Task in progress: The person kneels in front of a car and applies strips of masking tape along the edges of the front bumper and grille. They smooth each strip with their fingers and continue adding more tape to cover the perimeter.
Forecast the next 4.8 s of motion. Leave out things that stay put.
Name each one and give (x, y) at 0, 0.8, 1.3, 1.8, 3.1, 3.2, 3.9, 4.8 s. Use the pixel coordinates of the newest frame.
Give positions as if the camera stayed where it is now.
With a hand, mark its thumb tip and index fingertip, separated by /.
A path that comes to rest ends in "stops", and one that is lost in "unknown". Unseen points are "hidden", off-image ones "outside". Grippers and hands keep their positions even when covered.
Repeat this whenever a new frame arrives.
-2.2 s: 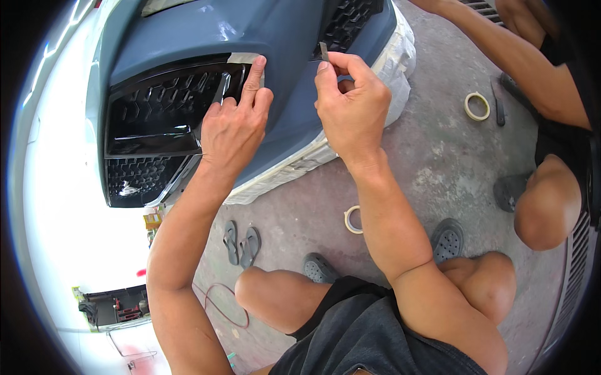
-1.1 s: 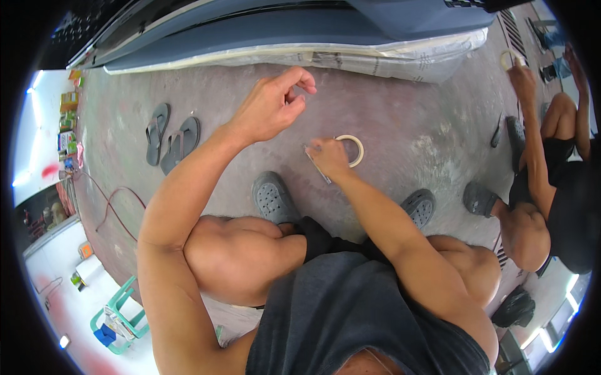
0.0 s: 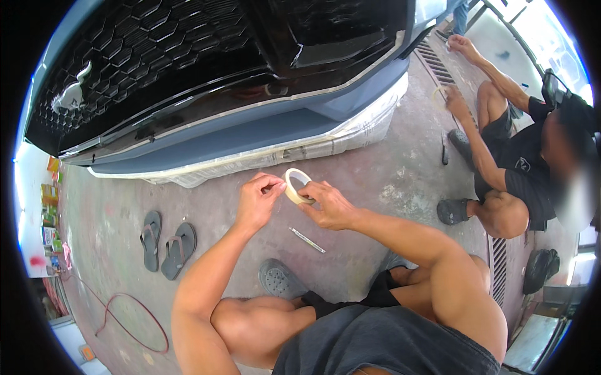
roll of masking tape: (300, 187) (303, 190) (296, 181) (307, 200) hidden hidden hidden hidden
short masking tape strip: hidden (283, 181) (276, 175) (264, 178) (353, 71) (361, 69) (396, 27) (391, 15)
left hand: (284, 186)/(282, 184) (273, 175)/(273, 178) (275, 177)/(260, 173) (268, 177)/(256, 175) (357, 71)/(343, 60) (362, 59)/(355, 53) (395, 11)/outside outside
right hand: (303, 207)/(302, 196) (299, 191)/(293, 185) (290, 184)/(282, 164) (284, 184)/(279, 185) (366, 80)/(349, 85) (374, 78)/(357, 83) (407, 46)/(398, 43) (394, 32)/(388, 33)

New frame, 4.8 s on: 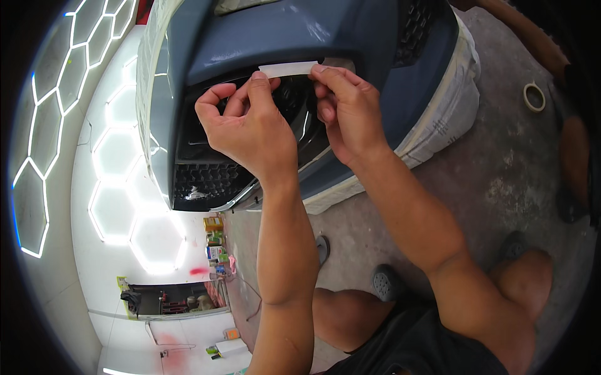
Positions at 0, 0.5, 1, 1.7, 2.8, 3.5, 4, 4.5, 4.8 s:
short masking tape strip: (288, 69) (286, 63) (288, 62) (292, 62) (298, 61) stops
left hand: (256, 71)/(233, 85) (256, 65)/(232, 80) (258, 64)/(234, 77) (262, 62)/(238, 75) (268, 61)/(244, 73) stops

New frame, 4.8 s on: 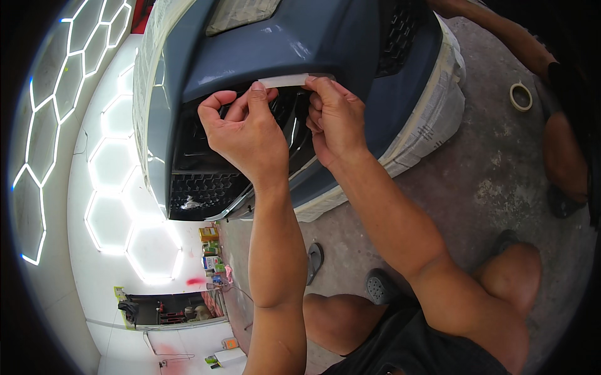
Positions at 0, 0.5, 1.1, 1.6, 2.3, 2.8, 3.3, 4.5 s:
left hand: (256, 81)/(235, 92) (261, 83)/(238, 92) (261, 82)/(238, 91) (262, 81)/(238, 90) (268, 79)/(232, 89) (268, 78)/(234, 82) (268, 79)/(233, 83) (340, 124)/(319, 76)
right hand: (311, 78)/(308, 85) (314, 77)/(311, 85) (313, 77)/(311, 85) (314, 77)/(311, 84) (310, 75)/(312, 84) (309, 75)/(312, 85) (310, 78)/(311, 86) (378, 85)/(377, 83)

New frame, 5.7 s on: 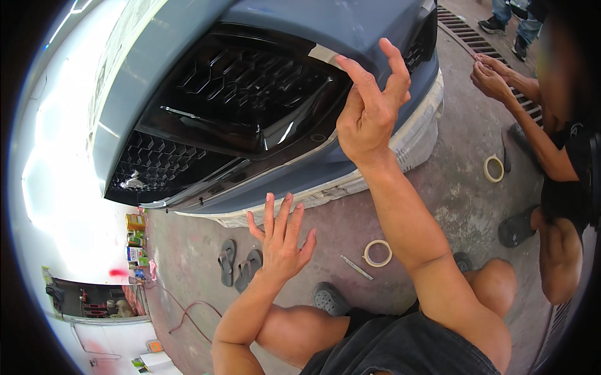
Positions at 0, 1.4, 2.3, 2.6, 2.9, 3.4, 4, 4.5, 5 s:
roll of masking tape: (377, 253) (377, 253) (377, 253) (377, 253) (377, 253) (377, 253) (377, 253) (375, 254) (345, 230)
right hand: (360, 91)/(337, 62) (380, 102)/(364, 77) (361, 91)/(342, 65) (374, 103)/(360, 74) (398, 112)/(395, 80) (437, 113)/(441, 86) (423, 115)/(429, 93) (372, 261)/(370, 254) (351, 239)/(351, 229)

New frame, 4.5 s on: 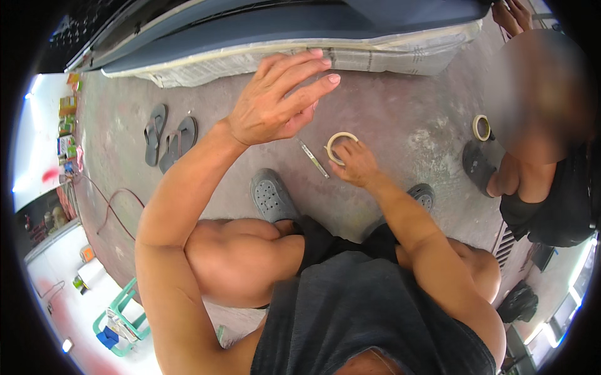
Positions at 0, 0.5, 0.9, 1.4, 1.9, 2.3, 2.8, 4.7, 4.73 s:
roll of masking tape: (343, 148) (321, 107) (307, 92) (307, 117) (316, 108) (315, 109) (311, 112) (382, 165) (382, 165)
short masking tape strip: hidden hidden hidden (292, 102) (291, 90) (279, 73) (273, 75) hidden hidden
left hand: (310, 94)/(334, 74) (302, 98)/(305, 84) (298, 91)/(297, 86) (285, 94)/(282, 96) (278, 79)/(273, 82) (297, 84)/(272, 65) (288, 80)/(267, 64) unknown
right hand: (335, 156)/(335, 147) (323, 120)/(325, 109) (311, 108)/(312, 96) (305, 112)/(303, 91) (303, 101)/(298, 102) (298, 87)/(295, 98) (293, 89)/(291, 97) outside outside

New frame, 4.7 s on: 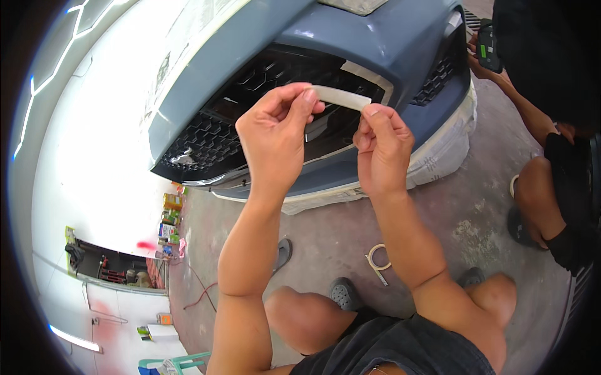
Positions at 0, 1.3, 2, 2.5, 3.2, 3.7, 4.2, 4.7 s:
short masking tape strip: (340, 97) (311, 54) (311, 55) (314, 55) stops
left hand: (311, 95)/(309, 91) (282, 44)/(248, 57) (288, 45)/(248, 54) (292, 46)/(250, 53) (291, 43)/(256, 53) stops
right hand: (370, 109)/(364, 114) (343, 63)/(340, 72) (342, 63)/(339, 71) (344, 64)/(340, 70) (347, 65)/(338, 71) (350, 63)/(342, 71) stops

